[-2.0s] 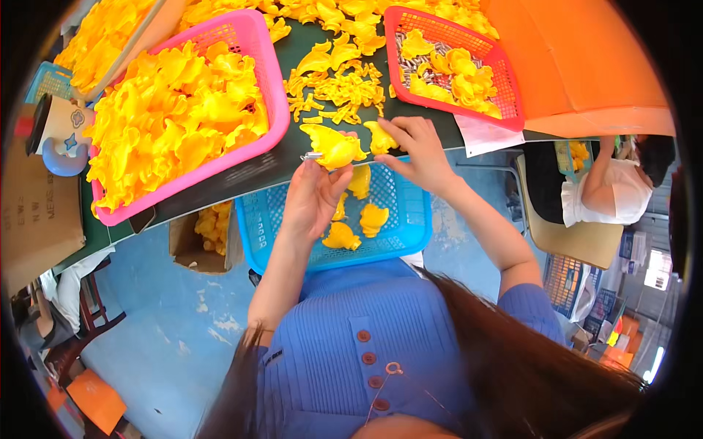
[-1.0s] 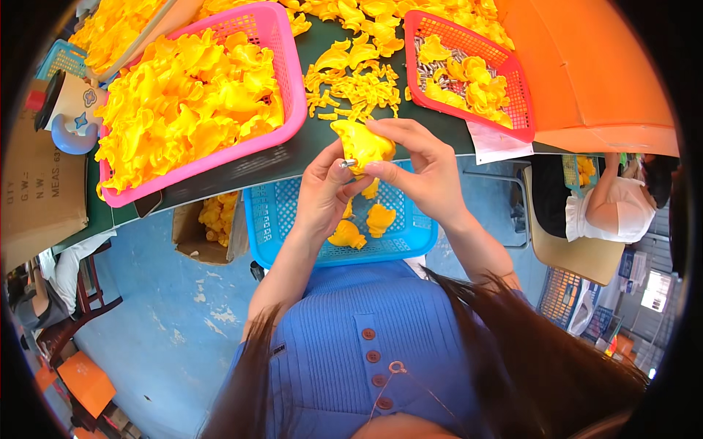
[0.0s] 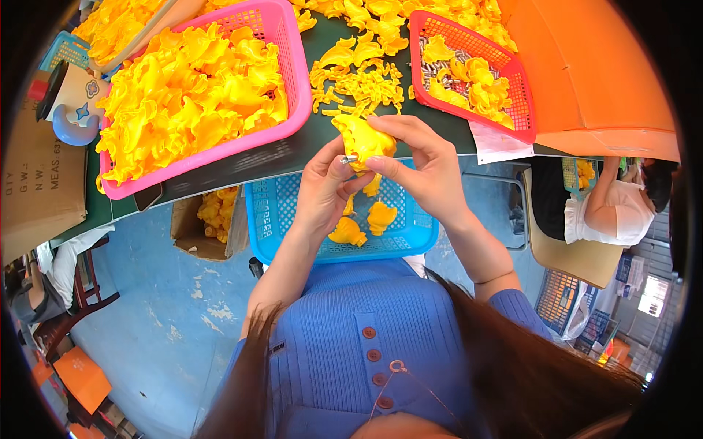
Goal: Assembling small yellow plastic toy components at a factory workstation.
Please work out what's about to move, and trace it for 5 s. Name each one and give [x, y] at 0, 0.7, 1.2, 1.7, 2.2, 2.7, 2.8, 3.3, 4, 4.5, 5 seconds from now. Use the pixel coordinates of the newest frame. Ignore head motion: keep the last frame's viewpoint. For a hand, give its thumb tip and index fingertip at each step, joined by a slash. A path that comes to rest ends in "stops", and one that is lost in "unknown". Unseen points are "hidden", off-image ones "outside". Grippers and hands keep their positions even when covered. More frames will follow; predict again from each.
yellow toy body shell with metal pin: [359, 145] [359, 149] [363, 149] [358, 163] [352, 168] [364, 164] [362, 172] [367, 195] stops
yellow toy cover shell: [371, 139] [371, 143] [373, 147] [365, 163] [355, 164] [367, 160] [366, 169] [367, 195] stops
yellow toy body shell: hidden hidden hidden hidden hidden hidden hidden hidden [333, 159] [346, 175] [344, 168]
left hand: [341, 157]/[353, 132] [342, 160]/[355, 137] [343, 147]/[354, 122] [346, 165]/[346, 148] [353, 191]/[339, 138] [354, 183]/[342, 151] [356, 188]/[348, 162] [346, 210]/[345, 178] [297, 173]/[316, 139] [321, 169]/[343, 153] [324, 165]/[341, 140]
right hand: [375, 167]/[372, 123] [373, 172]/[366, 130] [371, 174]/[379, 122] [371, 187]/[369, 138] [371, 192]/[378, 147] [381, 180]/[387, 128] [363, 189]/[360, 148] [350, 1]/outside [337, 137]/[331, 127] [441, 67]/[440, 62] [438, 68]/[441, 63]

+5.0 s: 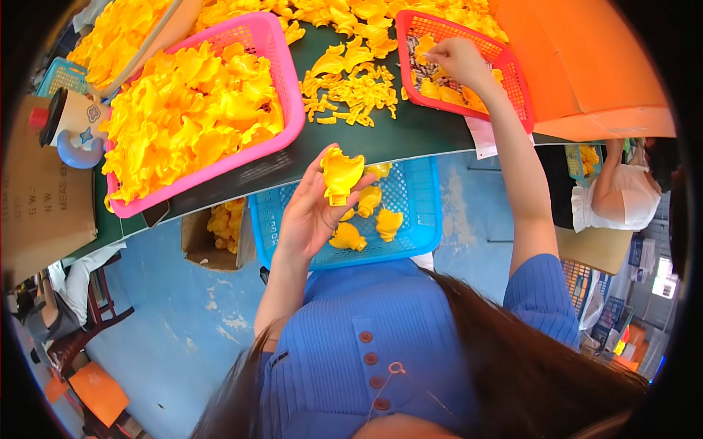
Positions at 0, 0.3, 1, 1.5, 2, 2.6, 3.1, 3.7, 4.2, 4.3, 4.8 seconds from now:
yellow toy body shell: [341, 175] [348, 171] [345, 172] [332, 182] [312, 179] [323, 169] [322, 168] [321, 167] [326, 164] [329, 162] [331, 169]
small metal pin: [425, 56] [360, 138] [356, 145] [350, 159] [323, 150] [325, 137] [323, 138] [321, 139] [331, 135] [337, 133] [349, 146]
left hand: [320, 173]/[335, 148] [320, 167]/[343, 145] [321, 174]/[344, 146] [325, 190]/[333, 159] [317, 190]/[305, 158] [341, 180]/[309, 148] unknown
right hand: [427, 65]/[430, 61] [377, 143]/[369, 132] [379, 148]/[362, 138] [367, 167]/[354, 154] [317, 123]/[319, 118] [355, 157]/[348, 143] [352, 160]/[344, 147] [349, 163]/[340, 151] [363, 170]/[347, 159] [373, 163]/[357, 147] [441, 45]/[443, 40]

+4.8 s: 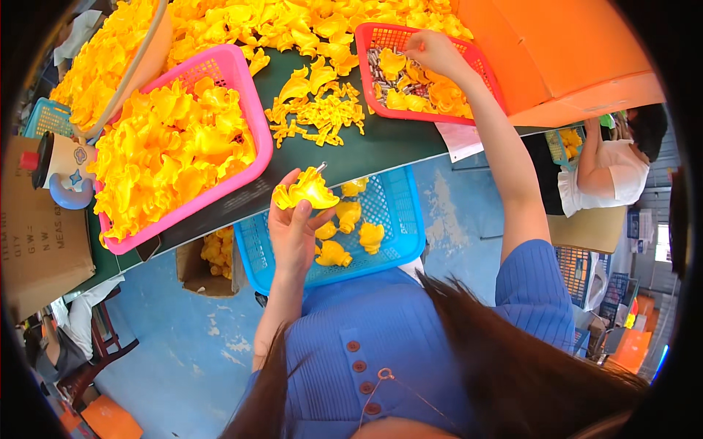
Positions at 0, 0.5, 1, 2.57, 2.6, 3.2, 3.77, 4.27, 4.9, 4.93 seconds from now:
yellow toy body shell: [306, 191] [303, 189] [313, 192] [311, 189] [311, 189] [317, 180] [284, 187] [296, 204] [313, 179] [316, 178]
small metal pin: [322, 167] [323, 166] [338, 172] hidden hidden hidden [315, 194] [322, 219] [318, 201] [318, 200]
curved yellow plastic insert: hidden [433, 50] [334, 125] [309, 175] [309, 175] [319, 168] [289, 179] [300, 197] [313, 174] [317, 173]
yellow toy cover shell: hidden hidden hidden hidden hidden hidden hidden [196, 123] [363, 142] [363, 142]
left hand: [307, 201]/[296, 172] [304, 200]/[295, 170] [311, 203]/[310, 171] [302, 197]/[309, 176] [302, 197]/[309, 176] [317, 194]/[309, 161] [308, 203]/[265, 173] [315, 223]/[276, 187] [297, 188]/[309, 163] [297, 186]/[311, 162]
right hand: [408, 53]/[409, 47] [431, 60]/[441, 60] [332, 126]/[319, 119] [319, 169]/[316, 163] [319, 170]/[316, 164] [330, 158]/[335, 159] [296, 171]/[302, 162] [203, 138]/[189, 121] [389, 167]/[365, 151] [382, 164]/[367, 146]

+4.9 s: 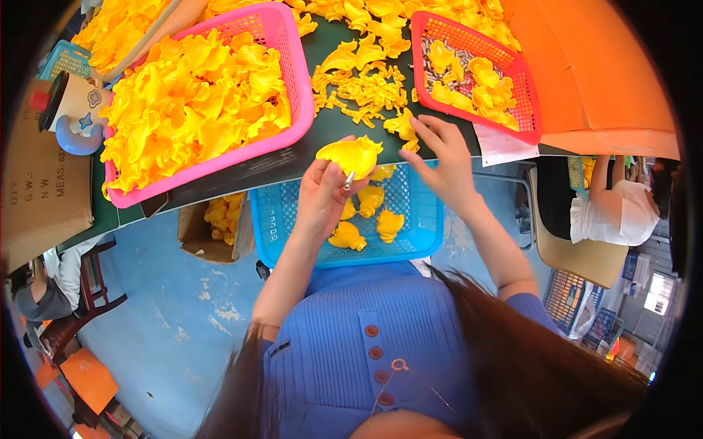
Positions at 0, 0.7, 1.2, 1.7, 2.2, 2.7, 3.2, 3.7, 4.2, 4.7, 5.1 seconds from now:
yellow toy body shell: [351, 156] [359, 156] [364, 153] [364, 155] [364, 155] [365, 157] [360, 158] [359, 157] [369, 154] [362, 162] [360, 167]
small metal pin: [349, 179] [344, 174] [355, 173] [354, 175] [354, 176] [355, 178] [334, 166] [333, 165] [351, 160] [352, 137] [361, 154]
yellow toy cover shell: [403, 128] [415, 130] [395, 140] [373, 151] [372, 151] [374, 152] [364, 155] [363, 154] [375, 152] [367, 163] [367, 167]
left hand: [332, 160]/[346, 139] [336, 157]/[353, 140] [343, 161]/[356, 141] [343, 162]/[355, 143] [342, 162]/[353, 142] [344, 164]/[358, 145] [328, 157]/[351, 150] [329, 158]/[351, 150] [344, 155]/[357, 146] [342, 171]/[342, 142] [350, 183]/[341, 155]
right hand: [417, 154]/[406, 133] [411, 152]/[420, 123] unknown

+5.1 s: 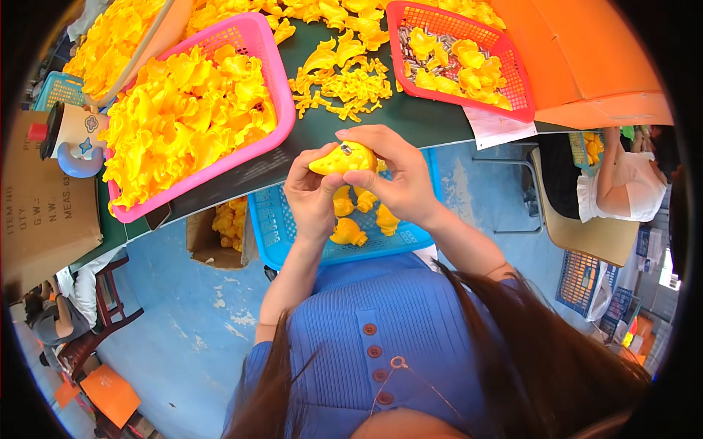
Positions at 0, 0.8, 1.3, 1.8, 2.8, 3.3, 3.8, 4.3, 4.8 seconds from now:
yellow toy body shell: [345, 160] [348, 209] [356, 204] stops
yellow toy cover shell: [351, 160] [348, 209] [356, 204] stops
yellow toy body shell: hidden hidden hidden [329, 153] [311, 164] [315, 164] [316, 161] [329, 155] [326, 161]
left hand: [337, 178]/[327, 151] [356, 217]/[351, 179] [349, 199]/[351, 172] [320, 161]/[316, 131] [327, 179]/[295, 154] [333, 178]/[300, 157] [332, 176]/[300, 158] [334, 172]/[309, 142] [333, 177]/[309, 142]
right hand: [348, 182]/[343, 134] [356, 75]/[358, 64] outside [350, 177]/[355, 169] [345, 145]/[340, 135] [339, 154]/[336, 145] [346, 176]/[337, 154] [418, 57]/[418, 53] [432, 47]/[434, 45]

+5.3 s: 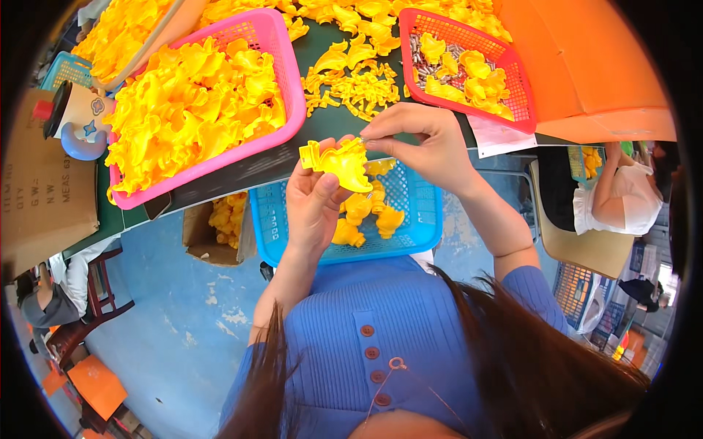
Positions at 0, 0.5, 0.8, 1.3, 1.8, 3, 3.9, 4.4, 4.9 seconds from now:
small metal pin: [361, 140] [359, 148] [366, 144] [368, 152] [378, 154] hidden hidden hidden hidden
curved yellow plastic insert: hidden hidden hidden hidden hidden [341, 131] [340, 144] [344, 145] [348, 144]
left hand: [332, 176]/[330, 142] [325, 170]/[330, 142] [327, 166]/[333, 141] [322, 166]/[337, 142] [326, 166]/[336, 142] [327, 160]/[338, 140] [331, 159]/[335, 144] [338, 160]/[336, 145] [335, 154]/[338, 140]
right hand: [377, 149]/[368, 136] [381, 155]/[369, 150] [381, 154]/[370, 145] [379, 162]/[371, 156] [458, 59]/[452, 51] [359, 127]/[351, 117] [350, 142]/[344, 133] [350, 141]/[355, 139] [353, 138]/[361, 138]

